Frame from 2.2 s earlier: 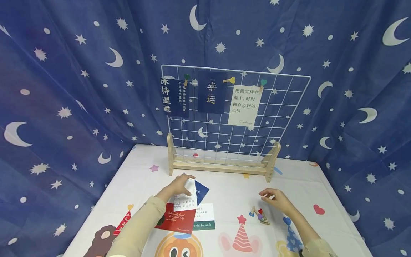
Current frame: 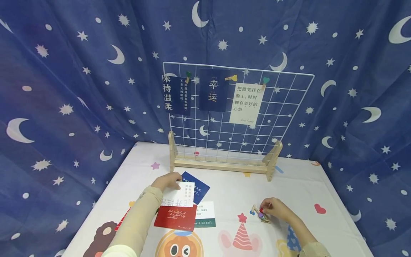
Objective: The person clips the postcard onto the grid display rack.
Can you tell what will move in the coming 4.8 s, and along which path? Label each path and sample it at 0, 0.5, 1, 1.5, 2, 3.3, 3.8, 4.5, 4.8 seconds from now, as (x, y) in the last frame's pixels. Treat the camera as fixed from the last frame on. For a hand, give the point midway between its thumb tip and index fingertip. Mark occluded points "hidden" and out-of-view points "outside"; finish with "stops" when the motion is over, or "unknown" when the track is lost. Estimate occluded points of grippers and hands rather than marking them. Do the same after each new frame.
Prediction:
white postcard with pale blue Chinese lettering: (179, 194) (187, 188) (188, 181) (192, 182) (198, 182) (208, 180) (215, 170) (227, 176) (231, 173)
wooden clip with red heart: (263, 211) (263, 212) (263, 210) (263, 209) (265, 202) (266, 203) (267, 197) (267, 195) (266, 193)
left hand: (180, 187) (187, 179) (186, 174) (189, 176) (192, 177) (200, 177) (206, 172) (214, 179) (218, 179)
right hand: (261, 211) (260, 210) (260, 211) (262, 209) (262, 204) (264, 201) (267, 196) stops

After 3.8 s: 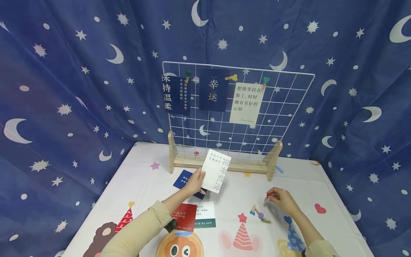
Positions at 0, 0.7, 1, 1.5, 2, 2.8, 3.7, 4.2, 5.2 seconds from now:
white postcard with pale blue Chinese lettering: (215, 171) (227, 176) (231, 173) (237, 165) (245, 156) (256, 138) (275, 123) (280, 115) (282, 107)
wooden clip with red heart: (267, 197) (267, 195) (266, 194) (268, 189) (271, 178) (283, 155) (297, 120) (302, 104) (306, 85)
left hand: (206, 172) (214, 179) (218, 179) (225, 174) (233, 165) (242, 148) (258, 132) (264, 124) (266, 118)
right hand: (267, 196) (267, 195) (267, 193) (268, 187) (271, 177) (284, 152) (301, 118) (307, 100) (311, 80)

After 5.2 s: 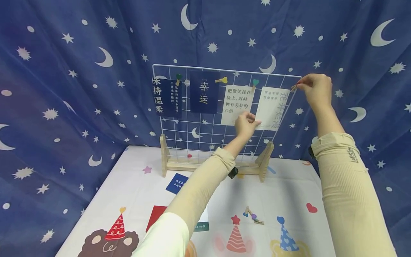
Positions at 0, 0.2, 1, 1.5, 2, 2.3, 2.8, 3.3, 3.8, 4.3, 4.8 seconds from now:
left hand: (257, 119) (258, 118) (258, 119) (254, 125) (252, 133) (250, 137) (247, 141) (245, 143) (240, 144) (233, 147) (226, 148)
right hand: (298, 81) (297, 80) (291, 84) (290, 84) (292, 83) (294, 85) (293, 89) (289, 97) (288, 105) (284, 117) (278, 131)

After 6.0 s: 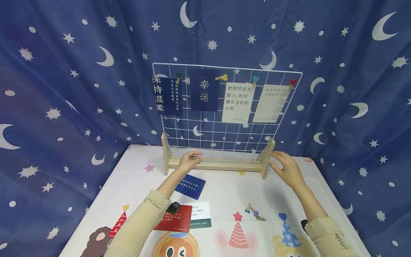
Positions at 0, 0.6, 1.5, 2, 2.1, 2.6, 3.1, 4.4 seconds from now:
red postcard with gold script: (175, 218) (175, 218) (175, 218) (175, 218) (175, 218) (167, 216) stops
left hand: (202, 156) (195, 168) (175, 188) (164, 198) (163, 199) (163, 210) (161, 216) (161, 211)
right hand: (270, 158) (261, 173) (260, 189) (258, 195) (259, 195) (256, 198) (255, 200) (251, 203)

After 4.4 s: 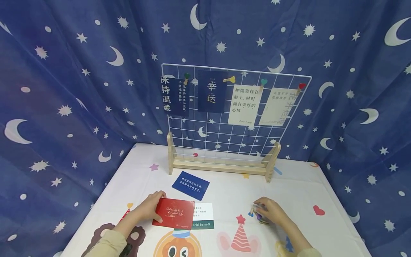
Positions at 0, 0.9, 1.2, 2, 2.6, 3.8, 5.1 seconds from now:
red postcard with gold script: (174, 213) (176, 210) (179, 201) (187, 189) (191, 186) (194, 179) (196, 175)
wooden clip with blue heart: (252, 212) (251, 212) (251, 213) (251, 212) (249, 210) (249, 199) (246, 189)
left hand: (165, 210) (165, 200) (167, 199) (174, 187) (177, 184) (182, 178) (183, 174)
right hand: (255, 207) (251, 211) (251, 212) (251, 212) (250, 210) (245, 200) (243, 188)

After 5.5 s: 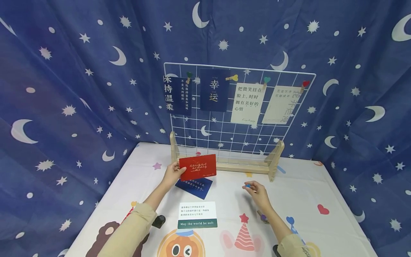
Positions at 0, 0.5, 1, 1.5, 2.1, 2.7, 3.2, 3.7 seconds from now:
red postcard with gold script: (198, 167) (195, 160) (191, 157) (192, 152) (188, 145) (189, 134) (189, 130) (189, 127)
wooden clip with blue heart: (247, 186) (240, 182) (234, 173) (229, 163) (223, 145) (215, 132) (211, 121) (210, 118)
left hand: (185, 166) (182, 159) (178, 155) (178, 150) (174, 143) (176, 131) (175, 126) (175, 124)
right hand: (245, 185) (241, 181) (236, 173) (231, 162) (225, 144) (217, 130) (213, 120) (211, 117)

